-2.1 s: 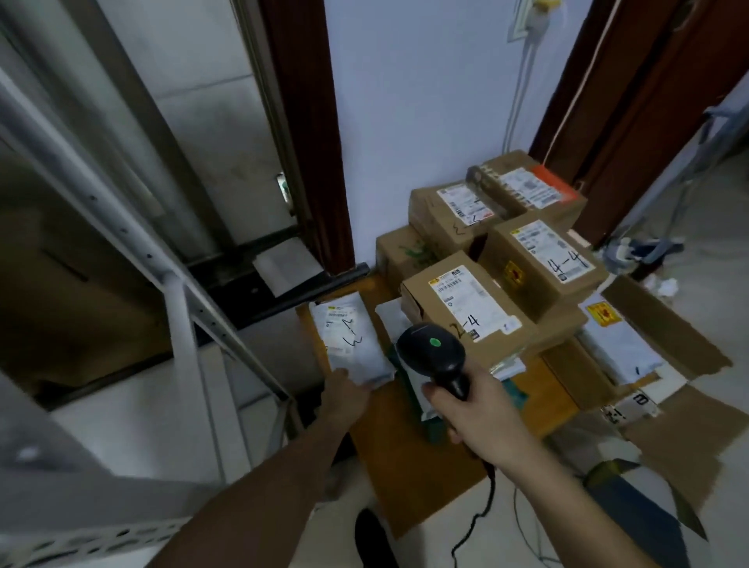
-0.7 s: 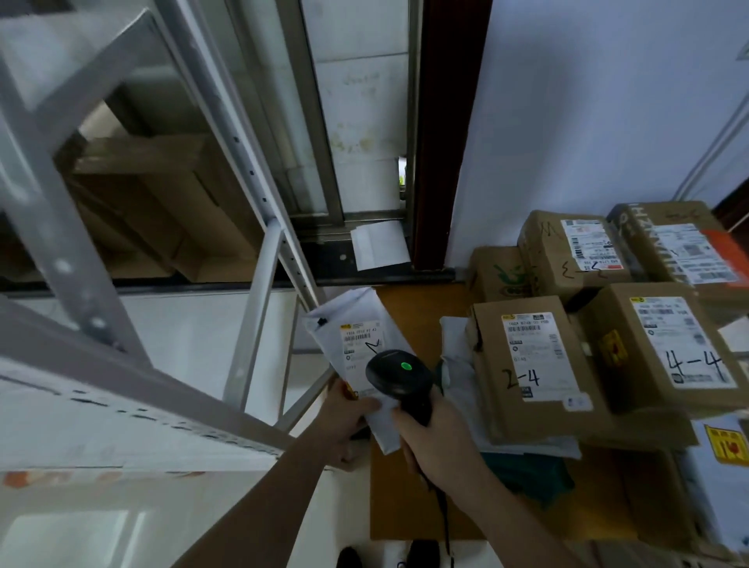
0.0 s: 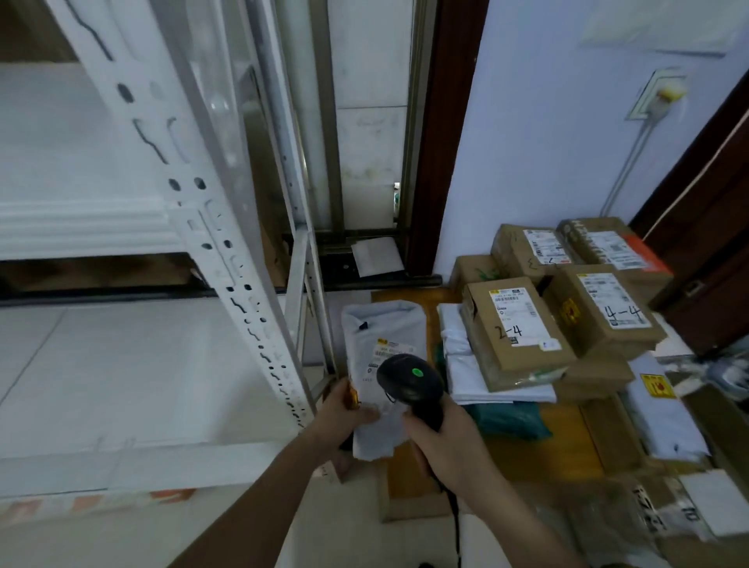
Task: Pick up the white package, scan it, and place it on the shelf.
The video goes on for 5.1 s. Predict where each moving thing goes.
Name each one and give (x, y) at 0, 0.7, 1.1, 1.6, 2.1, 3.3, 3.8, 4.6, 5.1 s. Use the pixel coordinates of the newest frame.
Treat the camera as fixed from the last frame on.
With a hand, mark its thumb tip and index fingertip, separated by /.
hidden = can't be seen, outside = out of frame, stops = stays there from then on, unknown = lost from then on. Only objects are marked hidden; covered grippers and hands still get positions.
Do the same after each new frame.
black handheld barcode scanner: (414, 388) (237, 482) outside hidden hidden outside outside hidden outside
small white mailer package: (384, 369) (216, 412) outside outside hidden outside outside stops
left hand: (384, 415)/(371, 386) (224, 499)/(207, 448) outside unknown
right hand: (401, 418)/(409, 424) (239, 536)/(262, 537) outside unknown

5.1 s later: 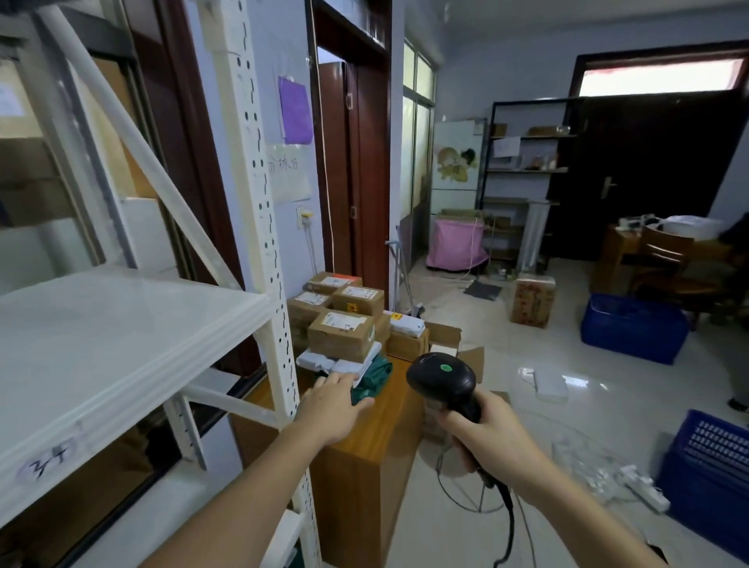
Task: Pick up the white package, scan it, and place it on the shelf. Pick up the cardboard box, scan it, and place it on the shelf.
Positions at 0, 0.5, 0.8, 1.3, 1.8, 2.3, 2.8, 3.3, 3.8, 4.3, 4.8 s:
black handheld barcode scanner: (446, 385) (419, 312) (405, 290) (376, 292) (364, 290) (365, 285) (371, 290) (390, 297) (420, 359) (285, 534) hidden
cardboard box marked 2-4: (342, 334) (342, 334) (342, 334) (341, 325) (341, 324) (343, 315) (339, 320) (347, 310) (341, 410) outside hidden
left hand: (372, 394)/(359, 372) (377, 343)/(366, 334) (366, 336)/(355, 330) (346, 320)/(335, 348) (350, 317)/(331, 342) (355, 319)/(324, 329) (349, 318)/(322, 337) (363, 317)/(325, 336) (382, 401)/(308, 459) unknown
right hand: (439, 412)/(440, 410) (416, 326)/(414, 320) (407, 303)/(405, 298) (380, 303)/(384, 301) (369, 300)/(368, 297) (369, 296)/(374, 295) (378, 300)/(381, 299) (399, 312)/(403, 312) (436, 378)/(439, 373) outside/(332, 566) unknown

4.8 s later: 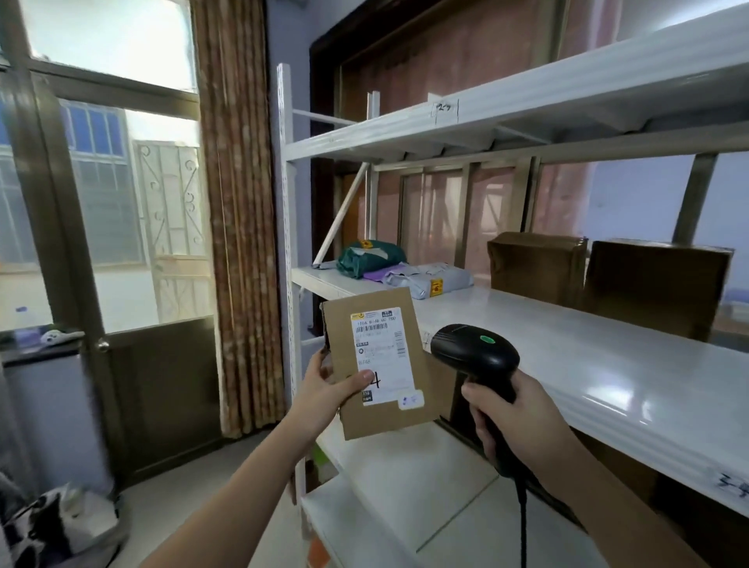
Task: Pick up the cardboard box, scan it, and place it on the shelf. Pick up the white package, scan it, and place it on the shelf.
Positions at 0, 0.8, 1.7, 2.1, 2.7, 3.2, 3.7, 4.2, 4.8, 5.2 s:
black handheld barcode scanner: (480, 363) (468, 267) (453, 264) (494, 314) hidden hidden hidden hidden hidden hidden
cardboard box marked 2-4: (378, 362) (447, 261) (467, 285) stops
left hand: (377, 379)/(345, 348) (434, 252)/(440, 258) (463, 249)/(460, 236) (562, 316)/(594, 300) unknown
right hand: (465, 390)/(473, 412) (452, 280)/(457, 289) (441, 278)/(442, 285) (476, 330)/(480, 341) unknown

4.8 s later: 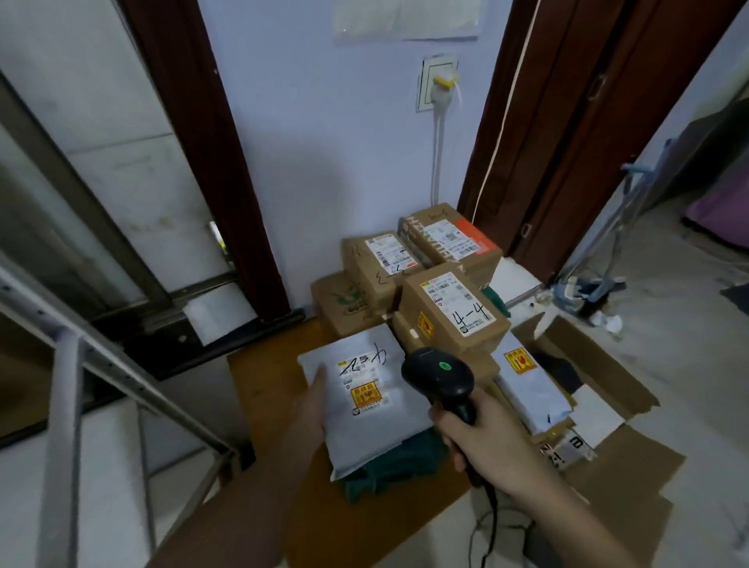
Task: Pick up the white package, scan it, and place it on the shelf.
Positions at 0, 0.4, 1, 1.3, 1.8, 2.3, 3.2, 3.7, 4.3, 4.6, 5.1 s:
black handheld barcode scanner: (441, 381) (429, 373) (398, 370) (393, 379) (384, 395) (380, 414) outside hidden hidden hidden hidden
large white package with fragile sticker: (366, 396) (361, 390) (358, 384) (358, 389) (351, 399) (352, 415) outside hidden hidden hidden hidden
left hand: (326, 363)/(334, 389) (318, 359)/(322, 374) (313, 360)/(316, 373) (315, 369)/(316, 381) (313, 384)/(309, 390) (312, 393)/(310, 409) outside unknown
right hand: (433, 412)/(438, 415) (423, 405)/(433, 411) (394, 399)/(400, 405) (387, 408)/(392, 412) (375, 428)/(378, 432) (377, 449)/(377, 444) outside unknown

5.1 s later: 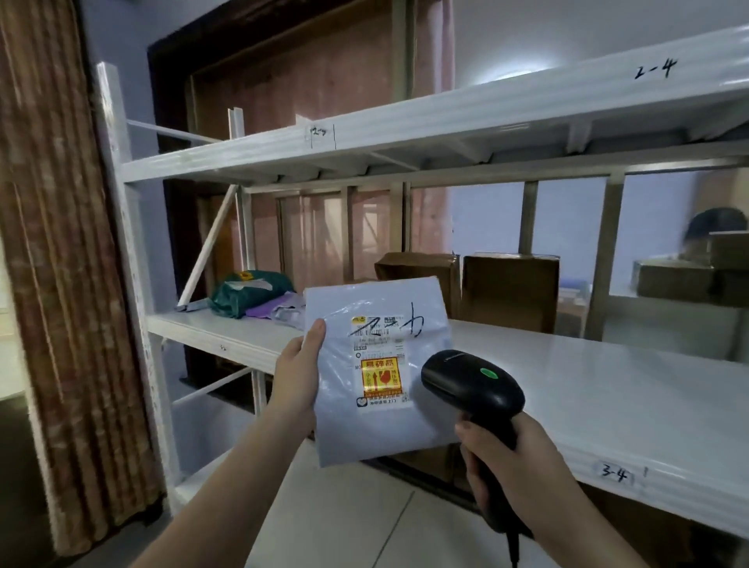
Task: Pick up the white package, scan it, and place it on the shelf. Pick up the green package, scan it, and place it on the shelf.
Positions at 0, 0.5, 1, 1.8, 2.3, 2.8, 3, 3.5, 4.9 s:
black handheld barcode scanner: (477, 398) (484, 345) (477, 342) (465, 367) outside hidden hidden hidden hidden
large white package with fragile sticker: (379, 369) (433, 342) (436, 359) (430, 330) stops
left hand: (329, 321)/(339, 333) (415, 286)/(410, 304) (440, 324)/(426, 301) (435, 358)/(448, 328) outside unknown
right hand: (457, 426)/(469, 454) (466, 366)/(471, 376) (460, 361)/(461, 368) (446, 387)/(448, 401) outside unknown

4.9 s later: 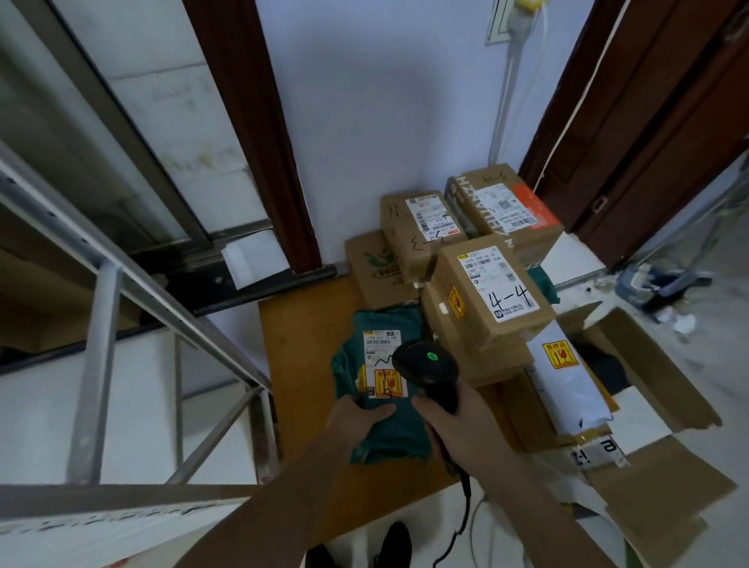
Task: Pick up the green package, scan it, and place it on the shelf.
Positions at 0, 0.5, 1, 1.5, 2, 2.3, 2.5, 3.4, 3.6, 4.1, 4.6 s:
black handheld barcode scanner: (429, 371) (416, 354) (400, 379) (370, 473) hidden hidden hidden hidden hidden hidden hidden
green package with fragile sticker: (390, 381) (392, 351) (375, 355) (312, 383) outside hidden hidden hidden hidden hidden hidden
left hand: (398, 406)/(375, 410) (393, 409)/(370, 389) (373, 407)/(353, 385) (303, 462)/(279, 429) outside unknown
right hand: (414, 398)/(421, 399) (402, 389)/(406, 392) (385, 420)/(389, 421) (345, 527)/outside unknown

